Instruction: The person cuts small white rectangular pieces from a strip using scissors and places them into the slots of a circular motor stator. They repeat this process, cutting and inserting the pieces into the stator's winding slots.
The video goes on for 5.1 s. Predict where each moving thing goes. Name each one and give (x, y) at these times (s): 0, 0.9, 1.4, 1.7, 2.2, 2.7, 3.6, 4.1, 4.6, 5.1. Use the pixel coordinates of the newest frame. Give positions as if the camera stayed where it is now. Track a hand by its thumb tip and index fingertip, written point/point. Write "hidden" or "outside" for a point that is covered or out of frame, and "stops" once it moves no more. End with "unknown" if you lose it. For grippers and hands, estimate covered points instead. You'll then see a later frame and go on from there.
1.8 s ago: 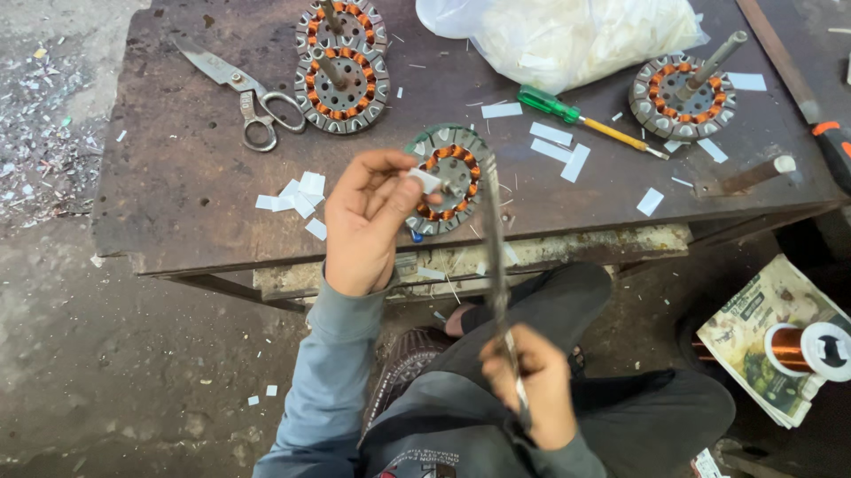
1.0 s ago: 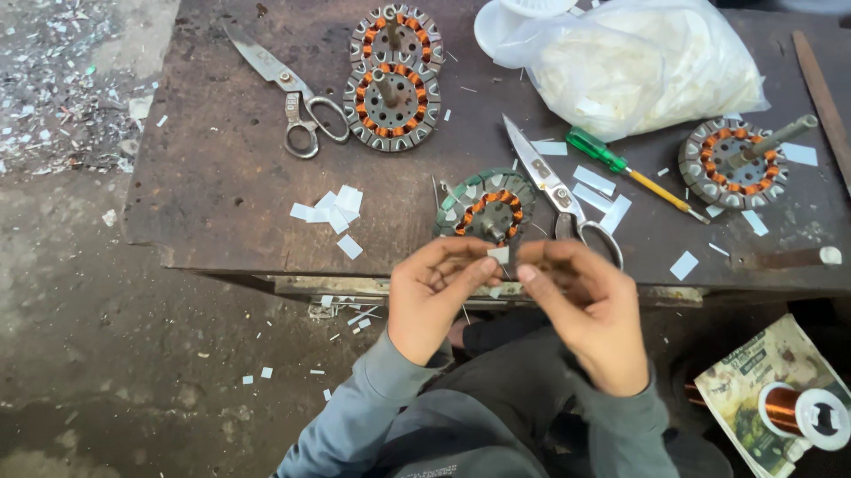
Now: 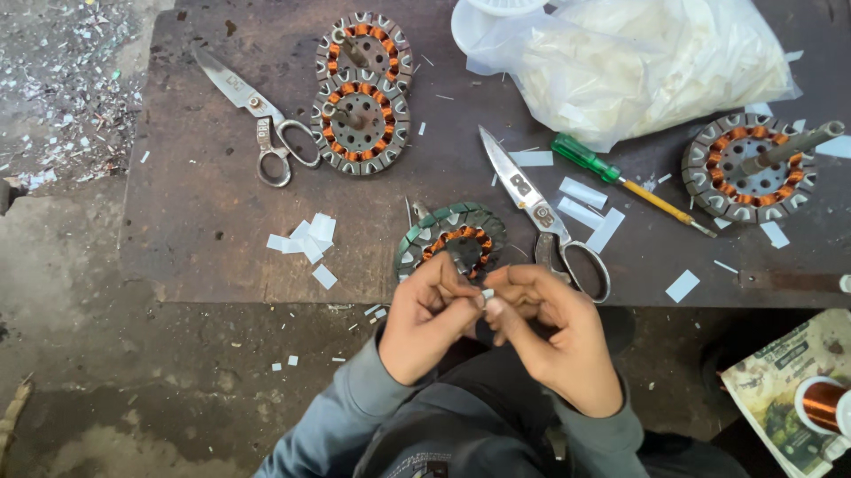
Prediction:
large steel scissors with dark handles: (544, 216) (544, 216) (544, 216) (544, 216) (544, 216) (518, 206) (539, 280) (523, 273) (524, 283) (496, 293)
green-rimmed motor stator: (452, 247) (453, 260) (448, 259) (449, 260) (436, 265) (423, 248) stops
small white insulation piece: (487, 295) (477, 225) (477, 223) (471, 227) (452, 230) hidden hidden hidden hidden hidden
small white insulation piece: (324, 276) (324, 276) (324, 276) (324, 276) (324, 276) (324, 276) (302, 265) (439, 245) (449, 248) (444, 254)
left hand: (476, 303)/(462, 300) (450, 255)/(452, 207) (451, 257)/(446, 209) (462, 241)/(447, 207) (439, 242)/(424, 208) (288, 291)/(260, 279) (285, 285)/(288, 265) (434, 262)/(437, 238) (436, 272)/(440, 243) (424, 286)/(426, 250)
right hand: (494, 310)/(492, 282) (478, 228)/(485, 228) (472, 231)/(486, 216) (482, 236)/(482, 211) (468, 235)/(480, 212) (519, 284)/(541, 250) (514, 278)/(499, 275) (520, 300)/(486, 313) (508, 352)/(505, 317) (469, 353)/(482, 343)

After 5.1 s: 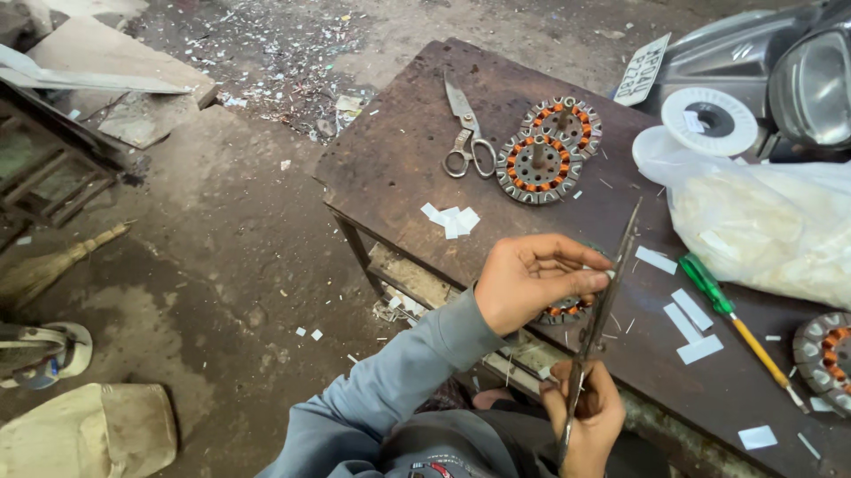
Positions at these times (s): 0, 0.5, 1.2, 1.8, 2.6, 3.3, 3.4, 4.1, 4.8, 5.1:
large steel scissors with dark handles: (588, 345) (565, 340) (568, 348) (569, 356) (686, 372) (695, 392) (691, 390) (563, 361) (573, 368) (557, 368)
small white insulation piece: (605, 274) (572, 280) (577, 285) (570, 293) (587, 354) (584, 364) (579, 340) (599, 248) (606, 260) (584, 211)
left hand: (594, 282)/(604, 259) (585, 287)/(592, 267) (594, 297)/(601, 279) (586, 305)/(595, 286) (586, 349)/(595, 336) (587, 365)/(588, 355) (587, 340)/(593, 326) (611, 250)/(615, 227) (621, 262)/(623, 241) (593, 206)/(592, 193)
right hand: (546, 381)/(560, 378) (531, 381)/(545, 374) (538, 404)/(547, 388) (540, 407)/(547, 399) (612, 371)/(641, 356) (609, 386)/(638, 378) (613, 398)/(626, 377) (546, 434)/(520, 402) (544, 448)/(528, 418) (533, 437)/(517, 400)

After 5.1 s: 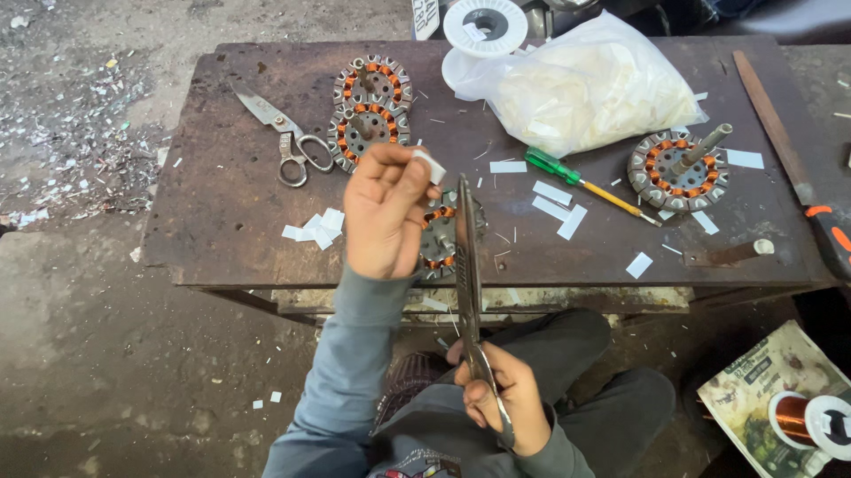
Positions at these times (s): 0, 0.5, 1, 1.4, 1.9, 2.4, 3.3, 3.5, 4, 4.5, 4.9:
large steel scissors with dark handles: (469, 316) (474, 326) (478, 327) (473, 323) (537, 235) (526, 223) stops
small white insulation piece: (429, 167) (451, 199) (461, 215) (439, 191) (438, 201) (503, 213) (495, 279) (478, 276) (479, 215) (466, 200) (459, 210)
left hand: (418, 165)/(412, 154) (446, 210)/(441, 189) (450, 225)/(446, 196) (430, 200)/(426, 171) (431, 212)/(430, 186) (493, 228)/(495, 206) (484, 284)/(473, 280) (472, 271)/(464, 265) (470, 218)/(472, 187) (454, 224)/(443, 197) (455, 219)/(440, 202)
right hand: (471, 388)/(454, 360) (493, 401)/(454, 360) (509, 404)/(457, 353) (477, 387)/(476, 386) (526, 277)/(563, 272) (509, 232)/(510, 217) (501, 288)/(500, 266) (480, 286)/(488, 267) (488, 210)/(487, 208) (459, 206)/(477, 195) (468, 214)/(466, 195)

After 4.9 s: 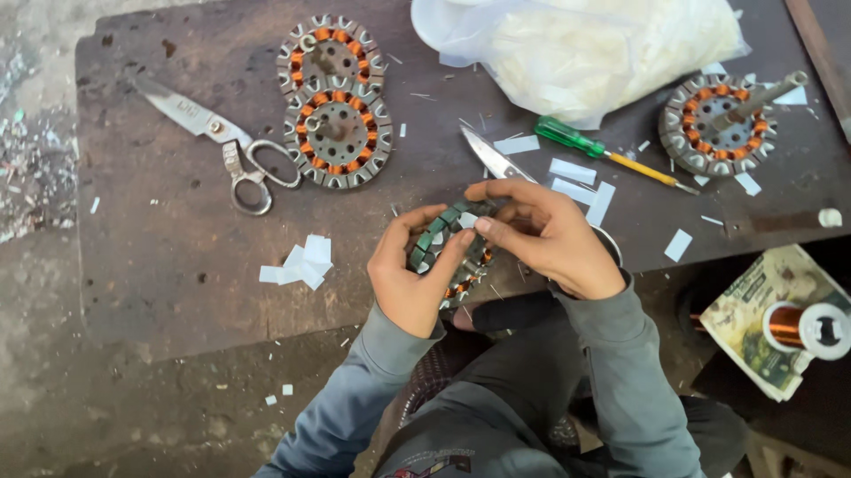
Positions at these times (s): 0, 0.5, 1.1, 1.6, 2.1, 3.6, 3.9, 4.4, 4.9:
large steel scissors with dark handles: (532, 191) (532, 191) (532, 191) (532, 191) (532, 191) (546, 193) (566, 212) (553, 288) (543, 300)
green-rimmed motor stator: (449, 252) (454, 255) (467, 252) (476, 248) (496, 261) (436, 237) stops
left hand: (466, 236)/(440, 210) (460, 233)/(441, 211) (475, 234)/(462, 209) (483, 226)/(469, 205) (502, 284)/(498, 255) (312, 239)/(276, 212) (322, 272)/(304, 263) (327, 237)/(312, 230) (326, 250)/(310, 241)
right hand: (482, 227)/(472, 194) (475, 225)/(472, 202) (497, 230)/(503, 203) (498, 227)/(512, 204) (526, 268)/(543, 243) (569, 280)/(581, 244) (563, 301)/(588, 276) (552, 347)/(546, 352) (550, 345)/(528, 343)

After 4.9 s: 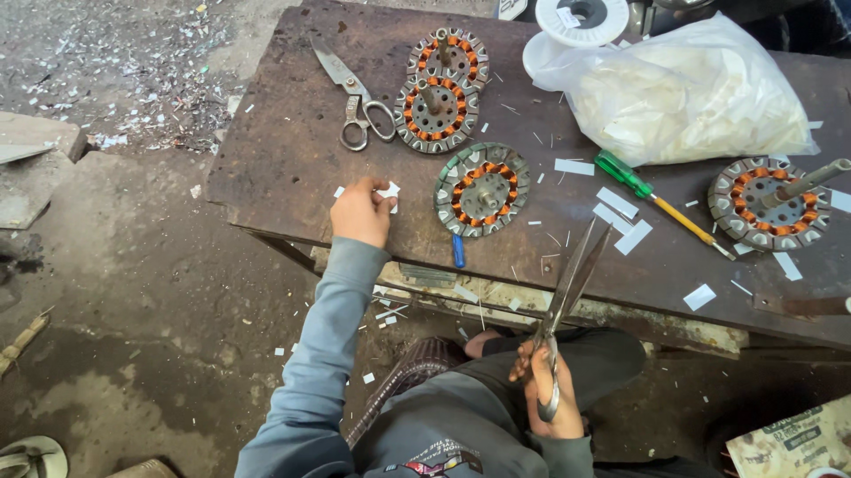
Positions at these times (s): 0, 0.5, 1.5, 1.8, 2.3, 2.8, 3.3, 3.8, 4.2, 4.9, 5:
large steel scissors with dark handles: (549, 325) (549, 327) (547, 334) (561, 342) (539, 295) (540, 302) (548, 311) (554, 313) (549, 316) (593, 324) (640, 312)
small white insulation piece: hidden hidden (388, 200) (399, 194) (527, 225) (529, 228) (535, 235) (555, 253) (555, 259) (559, 257) (561, 268)
left hand: (392, 201)/(384, 189) (390, 218)/(398, 191) (396, 213)/(389, 189) (404, 194)/(403, 179) (523, 234)/(529, 209) (526, 241)/(530, 219) (531, 247)/(534, 225) (542, 257)/(546, 236) (540, 264)/(545, 244) (545, 264)/(547, 237) (552, 272)/(563, 248)
right hand: (543, 347)/(524, 347) (538, 347)/(527, 349) (540, 353)/(525, 357) (563, 355)/(530, 366) (499, 369)/(525, 331) (500, 359)/(528, 351) (503, 399)/(533, 343) (509, 354)/(536, 350) (524, 360)/(538, 355) (543, 342)/(556, 338) (568, 324)/(589, 312)

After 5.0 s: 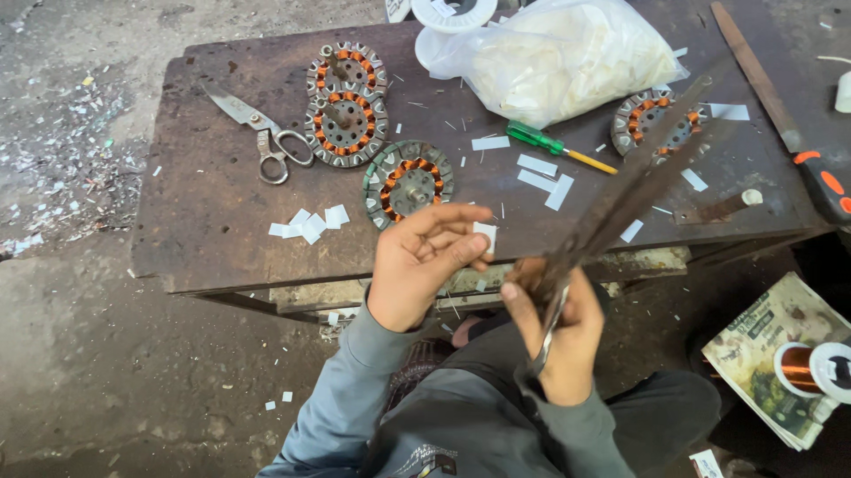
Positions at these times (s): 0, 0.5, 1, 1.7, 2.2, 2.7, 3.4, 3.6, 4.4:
large steel scissors with dark handles: (566, 259) (597, 235) (641, 248) (573, 230) (457, 300) (473, 299) (472, 303) (467, 301) (468, 315)
small white insulation piece: (484, 239) (513, 266) (559, 263) (504, 236) (428, 187) (455, 199) (441, 183) (431, 174) (436, 184)
left hand: (477, 245)/(481, 220) (498, 272)/(498, 258) (484, 244)/(486, 232) (488, 233)/(495, 218) (423, 192)/(419, 172) (451, 201)/(443, 183) (436, 185)/(432, 164) (425, 181)/(431, 151) (433, 195)/(431, 170)
right hand: (508, 289)/(524, 272) (521, 281)/(547, 256) (561, 265)/(594, 261) (518, 268)/(540, 257) (476, 383)/(442, 336) (474, 362)/(457, 337) (469, 372)/(470, 362) (475, 376)/(451, 335) (490, 397)/(448, 337)

